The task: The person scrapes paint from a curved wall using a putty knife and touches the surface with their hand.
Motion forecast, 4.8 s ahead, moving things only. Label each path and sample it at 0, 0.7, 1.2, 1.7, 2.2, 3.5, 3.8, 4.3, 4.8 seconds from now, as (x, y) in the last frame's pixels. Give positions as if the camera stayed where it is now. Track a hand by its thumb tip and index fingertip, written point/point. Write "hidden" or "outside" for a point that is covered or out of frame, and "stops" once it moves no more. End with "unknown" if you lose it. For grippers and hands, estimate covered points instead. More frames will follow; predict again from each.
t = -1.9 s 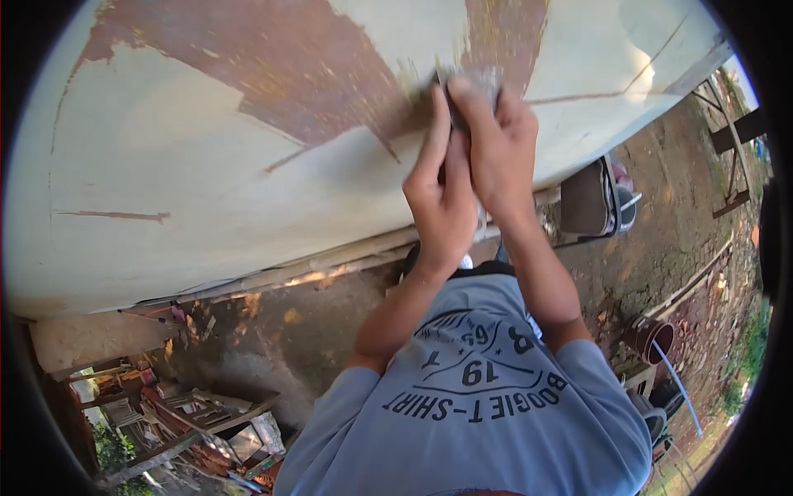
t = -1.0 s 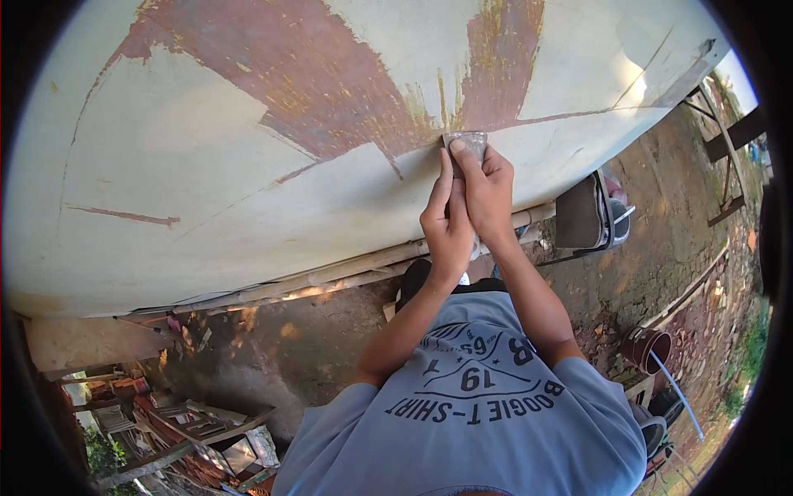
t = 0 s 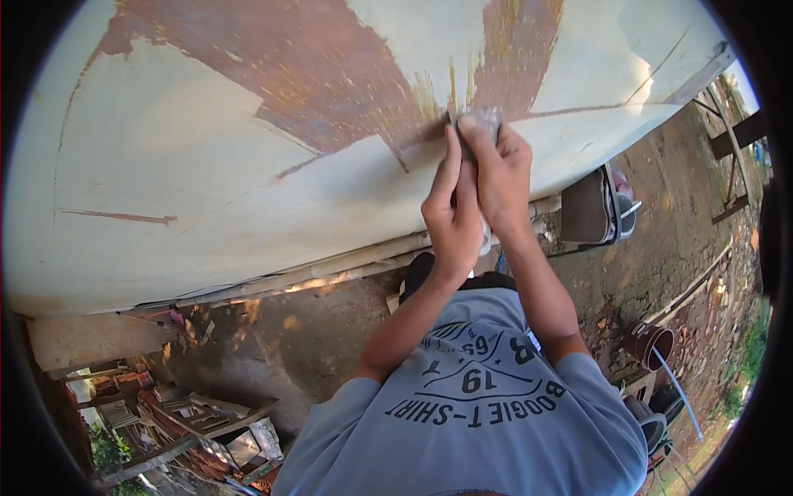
metal putty knife with wooden handle: (473, 141) (469, 139) (464, 137) (465, 150) (469, 149) (446, 159) (442, 157) (443, 159) (453, 159)
left hand: (465, 167)/(448, 130) (466, 173)/(448, 137) (457, 170)/(440, 132) (459, 174)/(442, 139) (461, 174)/(444, 140) (441, 180)/(419, 150) (439, 179)/(415, 149) (439, 190)/(417, 159) (452, 181)/(426, 151)
right hand: (466, 120)/(463, 141) (464, 122)/(457, 139) (458, 117)/(459, 141) (459, 126)/(453, 143) (463, 128)/(454, 143) (453, 144)/(439, 171) (448, 142)/(437, 169) (449, 151)/(440, 183) (460, 140)/(451, 172)

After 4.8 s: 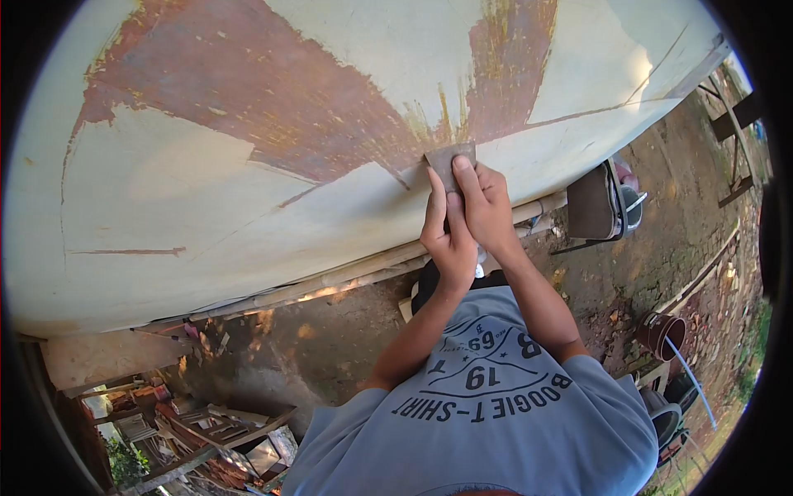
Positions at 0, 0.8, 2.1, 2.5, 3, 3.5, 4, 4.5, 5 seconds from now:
metal putty knife with wooden handle: (452, 176) (476, 162) (476, 162) (478, 159) (507, 251) (460, 270) (430, 207) (418, 189) (418, 169)
left hand: (452, 198)/(425, 170) (471, 187)/(448, 155) (468, 188)/(448, 152) (471, 180)/(449, 144) (479, 258)/(483, 240) (374, 347)/(404, 297) (373, 224)/(401, 186) (379, 206)/(413, 165) (395, 202)/(424, 160)
right hand: (458, 157)/(451, 189) (482, 150)/(472, 181) (486, 140)/(475, 176) (487, 137)/(469, 166) (513, 227)/(504, 245) (455, 238)/(457, 226) (417, 221)/(439, 184) (409, 221)/(438, 178) (392, 218)/(427, 168)

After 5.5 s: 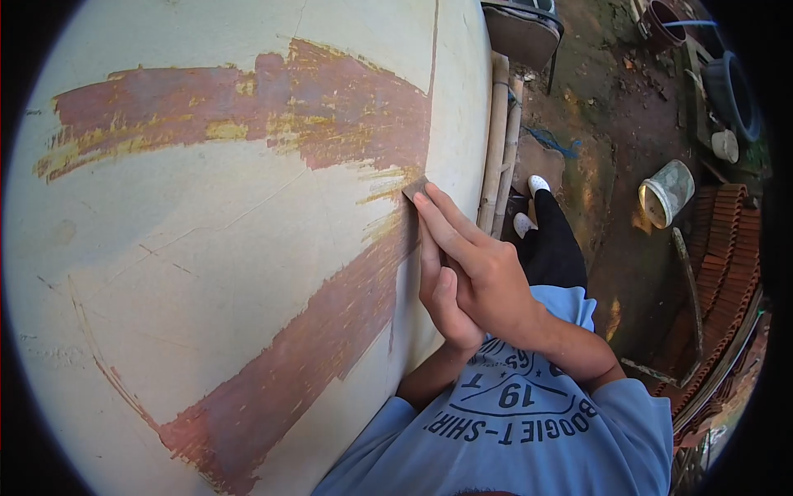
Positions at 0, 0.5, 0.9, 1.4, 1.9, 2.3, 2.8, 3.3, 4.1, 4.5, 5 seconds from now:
metal putty knife with wooden handle: (421, 201) (420, 202) (423, 193) (425, 181) (423, 216) (421, 209) (416, 232) (411, 214) (618, 429) (589, 495) outside
left hand: (443, 281)/(411, 223) (451, 277)/(414, 220) (452, 270)/(418, 213) (451, 269)/(418, 213) (448, 277)/(418, 221) (444, 280)/(414, 223) (437, 285)/(411, 230) (434, 288)/(410, 230) (450, 365)/(475, 318) outside outside
right hand: (449, 266)/(421, 205) (454, 269)/(423, 199) (458, 263)/(427, 196) (460, 268)/(432, 189) (463, 297)/(428, 219) (456, 294)/(424, 213) (459, 314)/(418, 239) (458, 299)/(415, 220) (643, 425)/(630, 410) (610, 491)/(586, 494) outside

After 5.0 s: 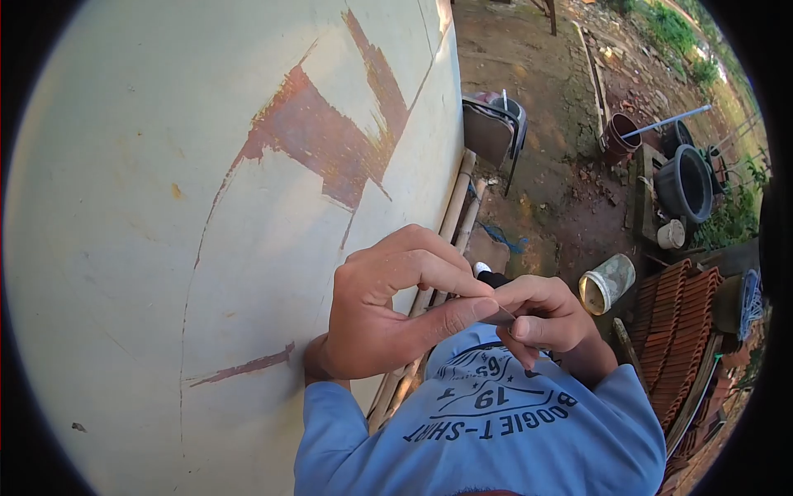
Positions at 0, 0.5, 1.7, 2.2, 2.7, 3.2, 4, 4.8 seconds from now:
metal putty knife with wooden handle: (498, 316) (503, 283) (474, 92) (444, 1) (435, 150) (446, 161) (418, 133) (413, 137)
left hand: (485, 311)/(471, 295) (516, 256)/(508, 236) (335, 170)/(346, 172) (345, 172)/(337, 179) (344, 172)/(338, 182) (345, 177)/(341, 182) (429, 155)/(416, 148) (416, 140)/(422, 142)
right hand: (518, 331)/(479, 302) (532, 293)/(505, 272) (483, 96)/(463, 88) (445, 7)/outside (445, 162)/(433, 146) (457, 161)/(463, 168) (422, 133)/(428, 140) (413, 128)/(420, 140)

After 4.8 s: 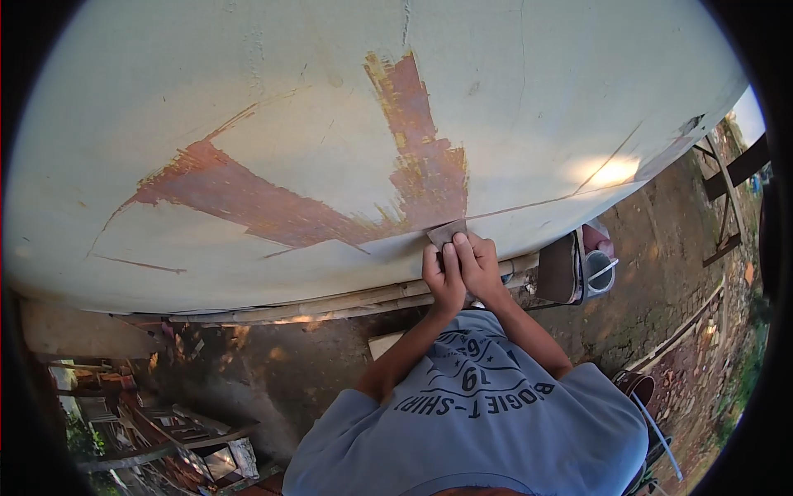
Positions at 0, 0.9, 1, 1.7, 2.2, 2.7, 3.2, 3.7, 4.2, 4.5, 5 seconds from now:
metal putty knife with wooden handle: (449, 241) (447, 234) (446, 230) (452, 238) (451, 231) (450, 224) (449, 227) (451, 226) (449, 230) stops
left hand: (446, 247)/(451, 253) (444, 241)/(450, 247) (444, 239)/(450, 244) (446, 240)/(453, 247) (448, 239)/(454, 248) (447, 228)/(454, 239) (446, 236)/(452, 245) (446, 232)/(454, 244) stops

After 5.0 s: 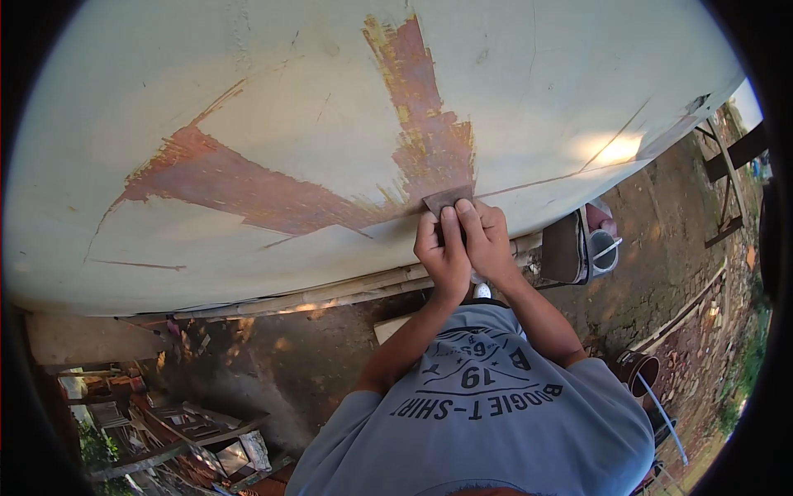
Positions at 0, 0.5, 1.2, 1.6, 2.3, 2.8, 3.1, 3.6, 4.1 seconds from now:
left hand: (446, 212)/(455, 224) (444, 207)/(453, 221) (457, 223)/(459, 215) (457, 221)/(459, 210) (454, 218)/(456, 210) (452, 214)/(459, 209) stops

